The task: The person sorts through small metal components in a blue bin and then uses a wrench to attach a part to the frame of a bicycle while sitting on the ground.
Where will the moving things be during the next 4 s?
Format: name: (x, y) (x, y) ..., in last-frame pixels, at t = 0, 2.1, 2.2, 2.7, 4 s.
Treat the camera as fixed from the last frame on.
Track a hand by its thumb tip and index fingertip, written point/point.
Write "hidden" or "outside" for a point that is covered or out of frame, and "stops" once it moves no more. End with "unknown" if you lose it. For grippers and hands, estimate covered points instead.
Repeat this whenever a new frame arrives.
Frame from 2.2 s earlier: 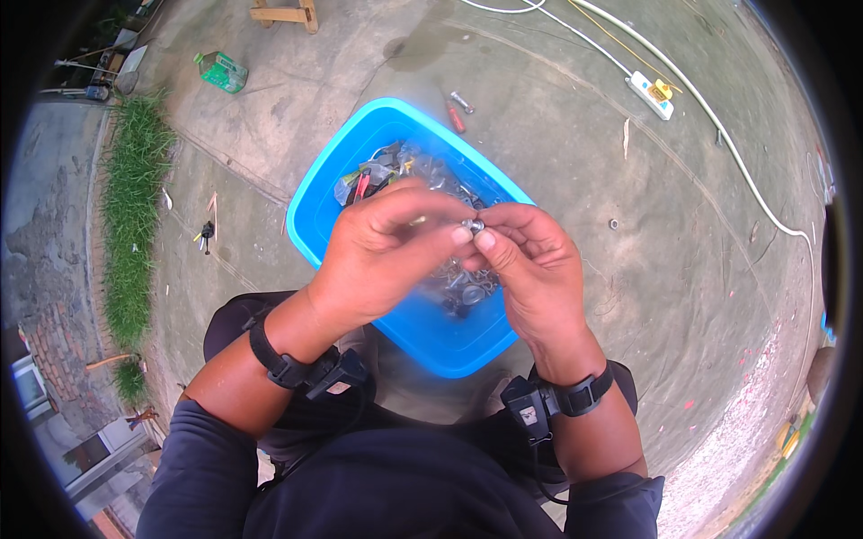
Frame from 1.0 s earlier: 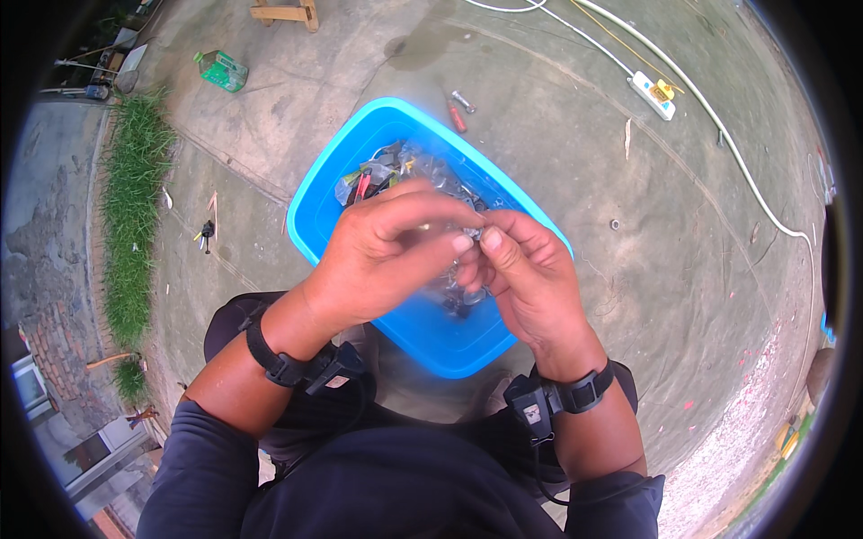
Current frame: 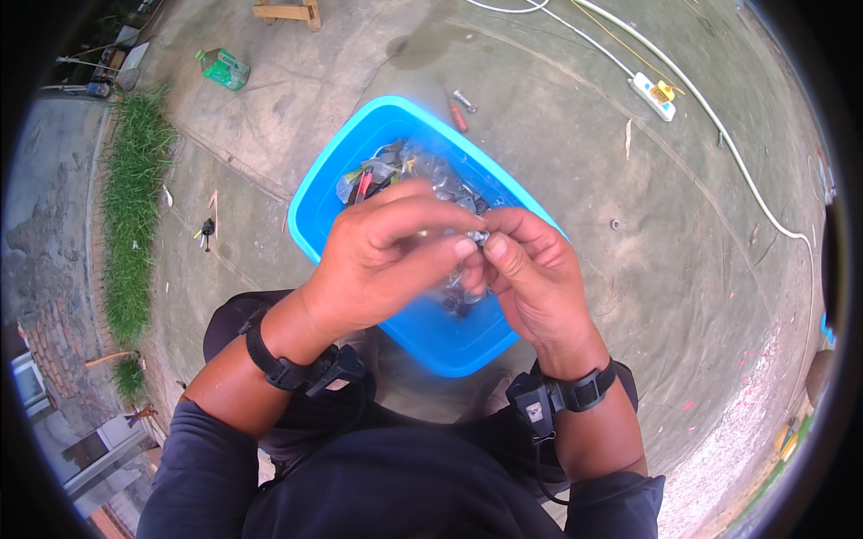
left hand: (465, 249)/(471, 226) (465, 254)/(469, 227) (466, 253)/(469, 226) (461, 252)/(467, 223) (419, 221)/(435, 191)

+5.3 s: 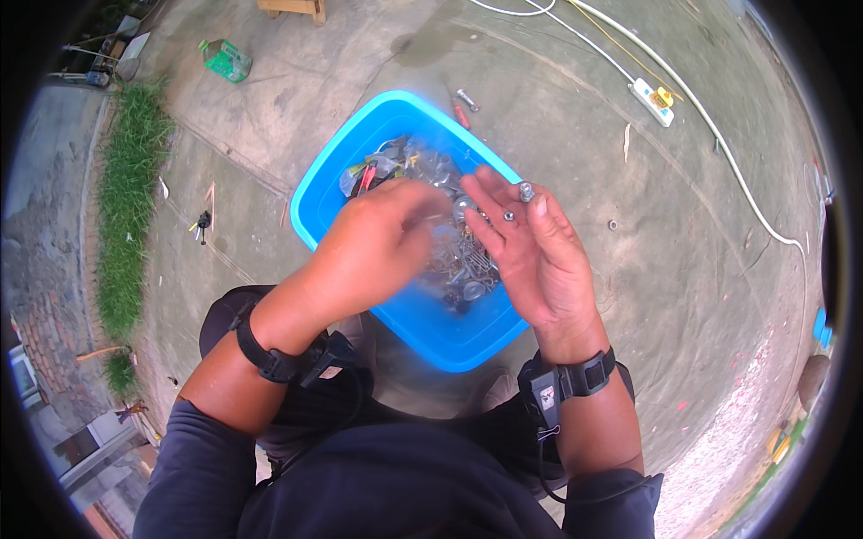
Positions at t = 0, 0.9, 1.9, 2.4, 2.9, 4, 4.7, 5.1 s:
small silver bolt: (525, 193) hidden hidden hidden hidden outside outside outside
left hand: (421, 227)/(439, 212) (202, 404)/(221, 383) outside outside outside outside outside outside

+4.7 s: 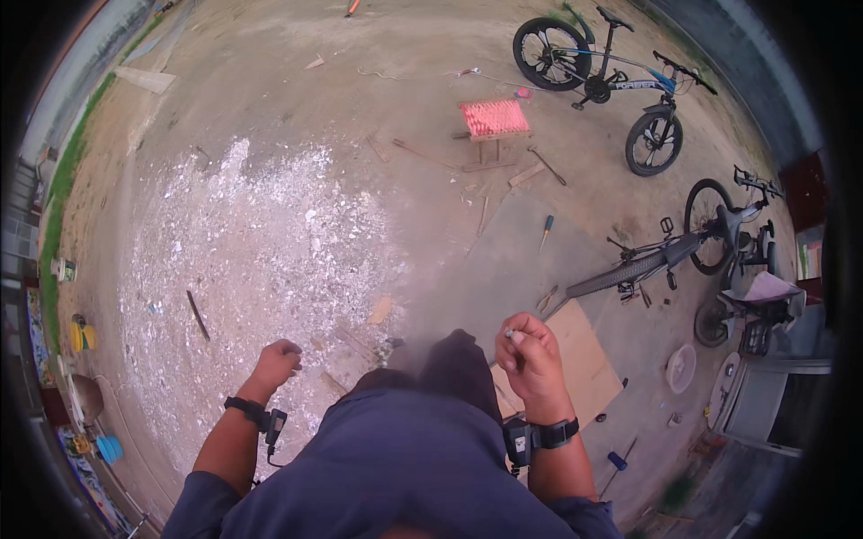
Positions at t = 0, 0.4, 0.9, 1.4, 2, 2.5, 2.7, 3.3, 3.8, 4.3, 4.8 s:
small silver bolt: (510, 333) (521, 130) (483, 35) (485, 21) (465, 55) (459, 63) (457, 66) (457, 63) (456, 72) (454, 85) (452, 104)
silver ring wrench: hidden hidden (448, 82) (448, 82) (448, 82) (442, 91) (446, 84) (468, 89) hidden hidden hidden
wooden folding stool with pink woven seat: (495, 127) (495, 127) (495, 127) (495, 127) (495, 127) (495, 127) (495, 127) (495, 127) (501, 122) (492, 51) (485, 40)
left hand: (297, 357)/(301, 353) (327, 243)/(325, 250) (329, 96)/(330, 103) (409, 36)/(405, 40) (435, 68)/(434, 68) (437, 92)/(439, 91) (442, 86)/(441, 84) (473, 99)/(469, 99) (489, 111)/(487, 113) (487, 42)/(488, 43) (481, 22)/(484, 20)
right hand: (515, 331)/(510, 334) (524, 132)/(521, 132) (485, 35)/(483, 35) (487, 22)/(486, 21) (468, 54)/(464, 57) (460, 60)/(456, 64) (455, 62)/(455, 64) (458, 63)/(458, 64) (436, 73)/(437, 76) (435, 40)/(437, 42) (451, 103)/(453, 106)

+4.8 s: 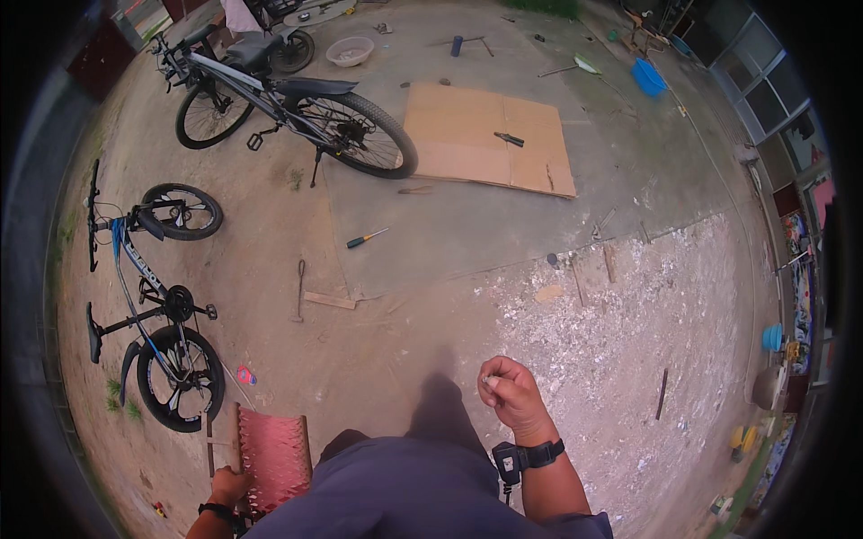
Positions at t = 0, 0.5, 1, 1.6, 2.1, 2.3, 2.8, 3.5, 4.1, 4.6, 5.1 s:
small silver bolt: (487, 380) (567, 144) (502, 12) outside outside outside (293, 12) (319, 55) (326, 71) (330, 79) (329, 71)
wooden folding stool with pink woven seat: (267, 455) (320, 318) (362, 209) (452, 129) (441, 94) (431, 80) (444, 40) (400, 52) (388, 39) hidden hidden
left hand: (250, 476)/(240, 476) (303, 353)/(289, 364) (358, 245)/(340, 266) (492, 135)/(496, 165) (473, 83)/(485, 100) (458, 62)/(472, 74) (444, 17)/(457, 20) (388, 34)/(391, 35) (374, 67)/(377, 68) (389, 78)/(393, 80) (409, 99)/(411, 101)
right hand: (489, 381)/(485, 377) (570, 142)/(565, 143) (502, 10)/(502, 14) outside outside outside (292, 11)/(294, 13) (319, 55)/(318, 56) (326, 71)/(326, 71) (331, 79)/(331, 80) (328, 70)/(329, 72)

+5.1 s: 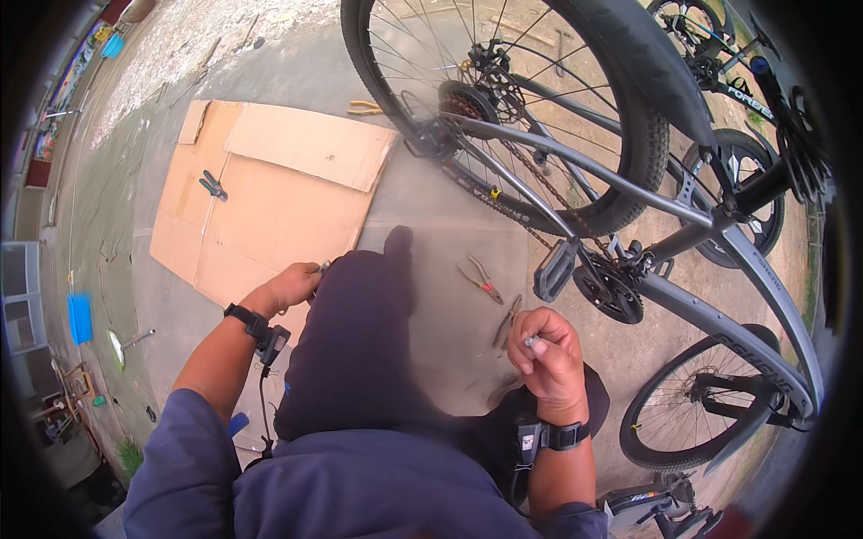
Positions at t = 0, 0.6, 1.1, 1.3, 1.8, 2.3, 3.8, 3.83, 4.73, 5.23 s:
small silver bolt: (530, 342) (681, 356) (655, 354) (646, 353) (647, 335) (646, 339) (652, 348) (652, 348) (649, 342) (641, 340)
silver ring wrench: (324, 268) (627, 313) (629, 325) (620, 322) (619, 321) (632, 349) (643, 354) (643, 354) (625, 332) (621, 329)
left hand: (323, 278)/(324, 283) (641, 337)/(633, 325) (649, 327)/(646, 325) (640, 325)/(638, 324) (638, 317)/(635, 318) (646, 342)/(633, 361) (651, 352)/(637, 371) (651, 352)/(637, 371) (650, 340)/(642, 345) (646, 334)/(640, 339)
right hand: (533, 341)/(528, 341) (684, 360)/(676, 357) (661, 357)/(654, 354) (652, 356)/(644, 351) (650, 343)/(645, 334) (649, 345)/(647, 330) (664, 354)/(648, 340) (664, 354)/(648, 340) (640, 350)/(646, 333) (629, 346)/(637, 332)

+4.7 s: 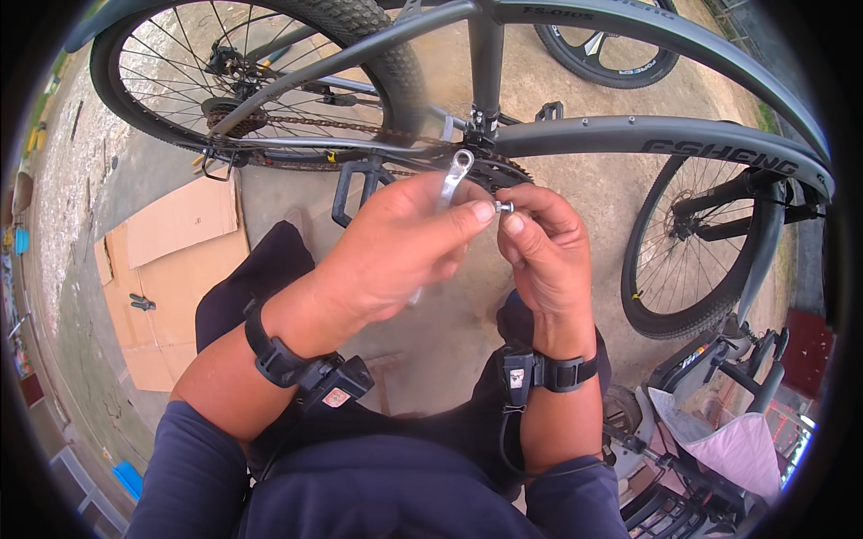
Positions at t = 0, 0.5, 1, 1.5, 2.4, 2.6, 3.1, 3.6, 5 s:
small silver bolt: (504, 208) (494, 211) (490, 210) (488, 206) stops
left hand: (487, 204)/(490, 217) (483, 199)/(485, 212) (477, 198)/(483, 207) (475, 191)/(474, 213) (470, 188)/(471, 214) (470, 189)/(472, 214) (467, 194)/(470, 216) (467, 194)/(479, 209) (465, 190)/(467, 208)
right hand: (505, 223)/(502, 198) (489, 227)/(487, 204) (483, 226)/(482, 201) (484, 221)/(481, 198) (479, 219)/(477, 199) stops

